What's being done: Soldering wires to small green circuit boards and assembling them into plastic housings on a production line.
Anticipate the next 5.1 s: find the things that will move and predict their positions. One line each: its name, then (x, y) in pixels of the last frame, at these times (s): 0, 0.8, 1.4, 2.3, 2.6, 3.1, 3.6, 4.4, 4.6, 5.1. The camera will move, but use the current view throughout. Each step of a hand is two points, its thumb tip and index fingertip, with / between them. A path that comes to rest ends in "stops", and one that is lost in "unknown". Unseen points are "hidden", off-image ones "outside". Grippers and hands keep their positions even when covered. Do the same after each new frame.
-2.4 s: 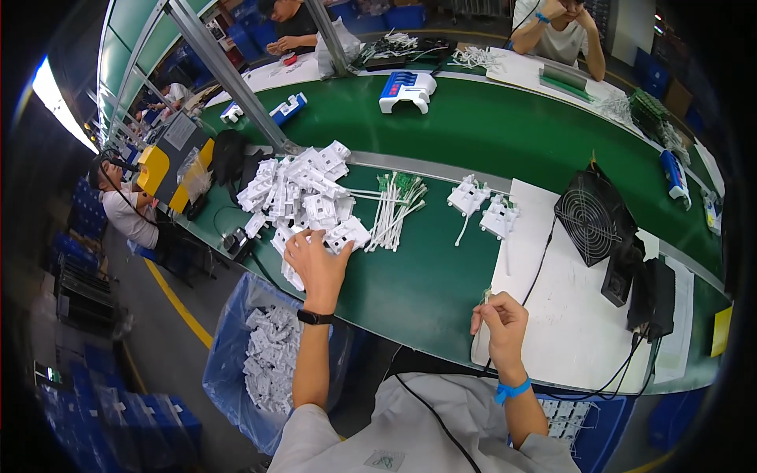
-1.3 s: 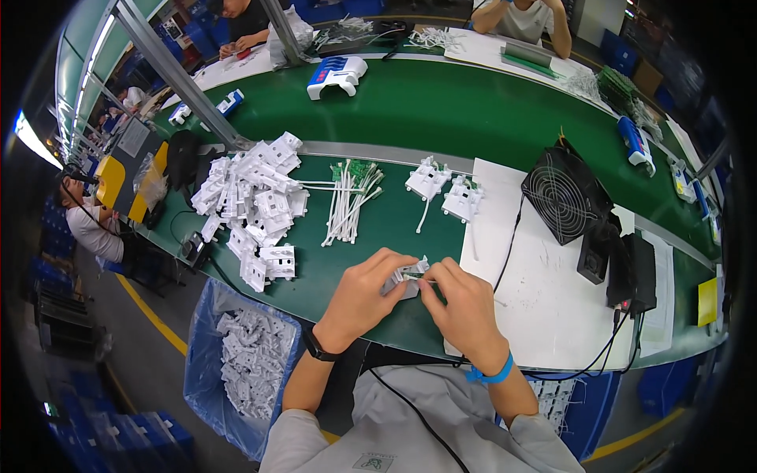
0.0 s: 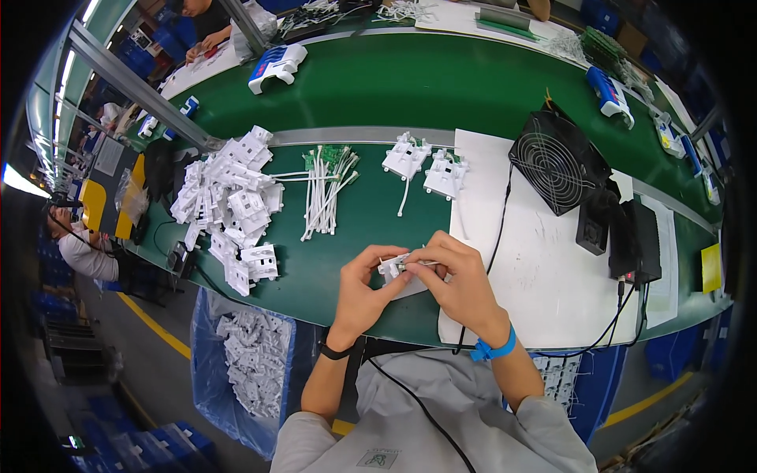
white plastic housing: (399, 272) (399, 275) (406, 245) (526, 245) (534, 241) (530, 246) (524, 247) stops
green circuit board with white wire: (406, 266) (411, 266) (403, 233) (530, 256) (540, 238) (538, 247) stops
black soldering iron: (614, 213) (614, 213) (614, 213) (633, 226) (644, 262) (617, 271) (599, 262) (598, 259) (606, 268) (609, 266)
left hand: (410, 273)/(403, 250) (414, 274)/(408, 251) (404, 241)/(404, 227) (528, 260)/(535, 233) (536, 246)/(543, 217) (517, 261)/(534, 232) (507, 259)/(528, 251) (508, 259)/(532, 242) stops
right hand: (414, 267)/(412, 259) (412, 270)/(415, 266) (417, 274)/(411, 251) (619, 214)/(622, 215) (642, 268)/(641, 266) (616, 277)/(607, 280) (588, 275)/(585, 275) (588, 271)/(584, 274) (598, 279)/(593, 283) (589, 279)/(586, 285)

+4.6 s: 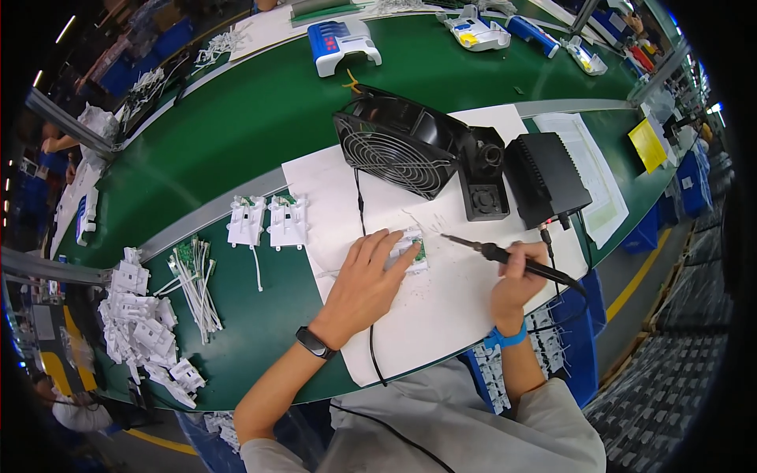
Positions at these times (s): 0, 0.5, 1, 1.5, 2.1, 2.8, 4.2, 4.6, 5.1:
white plastic housing: (407, 252) (407, 252) (404, 252) (404, 250) (422, 246) stops
green circuit board with white wire: (419, 250) (419, 251) (418, 250) (419, 245) (430, 228) stops
black soldering iron: (504, 257) (494, 264) (489, 265) (505, 255) (495, 259) (475, 255) (516, 262) (528, 172) (509, 156)
left hand: (396, 273)/(413, 245) (395, 274)/(415, 247) (392, 275)/(416, 247) (400, 275)/(409, 250) (420, 278)/(419, 249) (423, 278)/(418, 251) stops
right hand: (510, 247)/(506, 252) (499, 253)/(498, 259) (488, 258)/(488, 264) (512, 250)/(509, 255) (501, 248)/(507, 261) (479, 249)/(487, 259) (536, 256)/(529, 266) (529, 164)/(529, 173) (500, 152)/(503, 151)

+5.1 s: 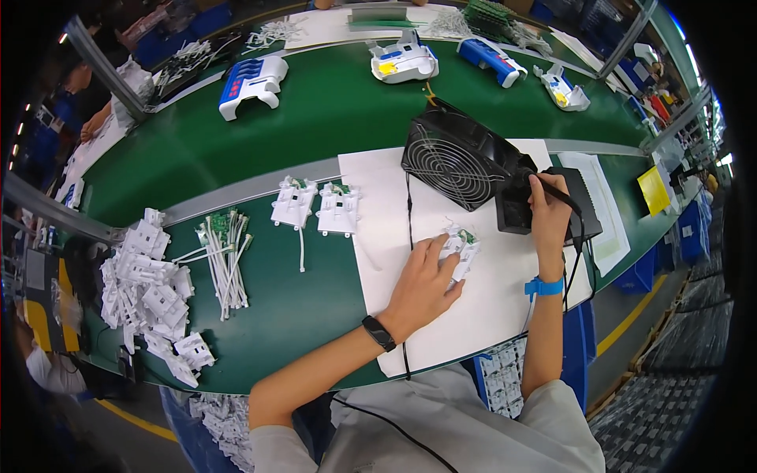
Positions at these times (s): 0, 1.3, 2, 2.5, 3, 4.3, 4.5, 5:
white plastic housing: (459, 251) (289, 237) stops
green circuit board with white wire: (467, 236) (289, 217) stops
small green piece: (511, 125) (511, 125) (208, 263) (82, 351) (108, 298) hidden hidden hidden
green circuit board with white wire: hidden hidden hidden hidden hidden (206, 237) (265, 281) (381, 349)
left hand: (458, 281)/(455, 256) (376, 208)/(365, 183) (323, 133)/(323, 138) (84, 344)/(87, 342) (94, 339)/(97, 340) (209, 244)/(201, 246) (258, 288)/(251, 289) (357, 368)/(349, 364)
right hand: (532, 179)/(534, 179) (493, 254)/(486, 250) (503, 249)/(496, 245) (520, 240)/(513, 234) (531, 231)/(523, 225) (413, 304)/(407, 306) (407, 306)/(396, 291) (374, 352)/(375, 340)

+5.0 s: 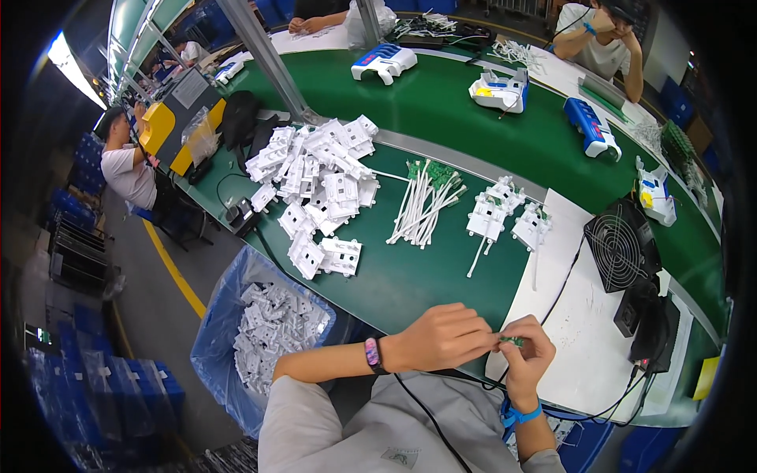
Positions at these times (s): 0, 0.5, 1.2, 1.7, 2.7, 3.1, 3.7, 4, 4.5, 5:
black soldering iron: (649, 307) (649, 307) (649, 307) (649, 307) (649, 307) (649, 307) (647, 314) (646, 310) (642, 347) (611, 355)
green circuit board with white wire: (512, 341) (554, 359) (547, 351) (545, 339) (542, 341) (580, 314) (583, 314) (588, 314) (588, 313) (580, 325)
white plastic housing: (305, 254) (311, 256) (416, 287) (515, 340) (521, 350) (567, 315) (578, 311) (583, 311) (583, 315) (576, 321)
left hand: (486, 344)/(489, 335) (326, 265)/(300, 230) (385, 242)/(445, 269) (523, 297)/(526, 344) (532, 349)/(524, 338) (572, 312)/(562, 304) (582, 319)/(586, 293) (585, 316)/(592, 294) (581, 324)/(594, 294) (563, 333)/(585, 317)
right hand: (500, 342)/(509, 332) (577, 350)/(560, 354) (549, 354)/(546, 330) (550, 346)/(551, 337) (543, 352)/(542, 344) (573, 345)/(574, 340) (633, 309)/(642, 309) (646, 300)/(651, 304) (652, 341)/(650, 350) (625, 351)/(624, 358)

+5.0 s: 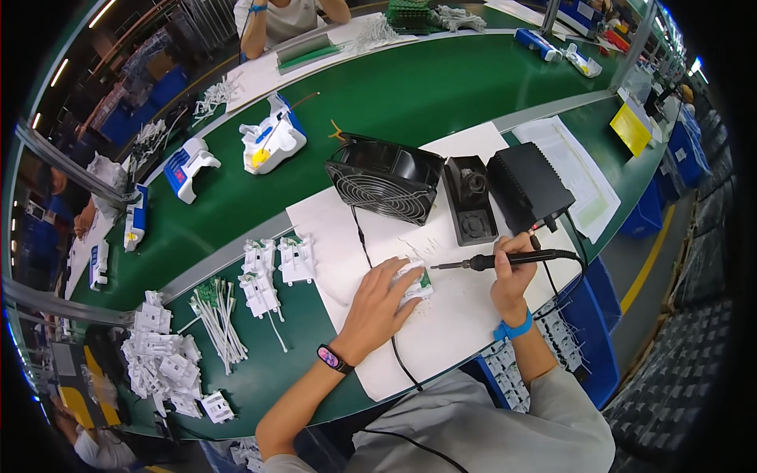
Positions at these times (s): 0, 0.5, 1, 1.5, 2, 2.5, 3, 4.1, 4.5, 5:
black soldering iron: (488, 261) (480, 265) (478, 266) (487, 272) (479, 277) (498, 259) (493, 264) (476, 267) (488, 268) (485, 270)
green circuit board with white wire: (423, 279) (424, 273) (424, 277) (423, 275) (425, 277) (429, 275) (430, 256) stops
white plastic housing: (414, 281) (414, 278) (413, 279) (412, 277) (413, 278) (417, 277) (427, 271) stops
left hand: (416, 300)/(419, 270) (415, 300)/(423, 277) (415, 299)/(419, 272) (412, 299)/(419, 271) (411, 299)/(419, 271) (413, 303)/(423, 272) (436, 301)/(424, 270) stops
right hand: (495, 250)/(503, 253) (481, 258)/(493, 259) (481, 258)/(492, 260) (490, 263)/(500, 266) (480, 270)/(492, 271) (504, 251)/(512, 256) (497, 255)/(510, 260) (480, 261)/(495, 263) (497, 258)/(508, 261) (489, 262)/(504, 265)

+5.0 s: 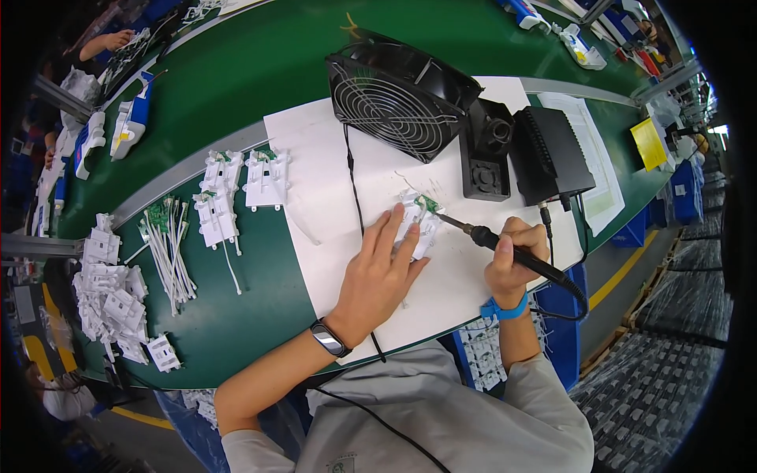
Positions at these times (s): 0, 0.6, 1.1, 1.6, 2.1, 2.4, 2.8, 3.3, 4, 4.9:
black soldering iron: (492, 241) (560, 167) (511, 143) (509, 153) stops
green circuit board with white wire: (427, 203) (427, 205) (428, 207) (317, 188) (265, 184) stops
white plastic housing: (418, 223) (418, 225) (417, 223) (317, 220) (266, 212) stops
green circuit board with white wire: hidden hidden hidden hidden hidden hidden (191, 273) (309, 325) (279, 300) (266, 311)
white plastic housing: (163, 352) (163, 352) (163, 352) (163, 352) (163, 352) (163, 352) (163, 352) (163, 352) (169, 336) (245, 325)
left hand: (419, 259)/(413, 228) (418, 258)/(413, 228) (422, 258)/(413, 227) (337, 246)/(313, 215) (247, 249)/(208, 230) (183, 278)/(177, 284) (198, 313)/(195, 313) (265, 369)/(266, 364) (182, 348)/(152, 327) (263, 335)/(237, 307)
right hand: (497, 232)/(510, 239) (567, 153)/(567, 165) (500, 139)/(511, 131) (490, 211)/(496, 193) (479, 227)/(474, 219) (345, 325)/(329, 314) (262, 324)/(243, 297) (273, 355)/(270, 348) (280, 302)/(265, 315) (275, 313)/(291, 319)

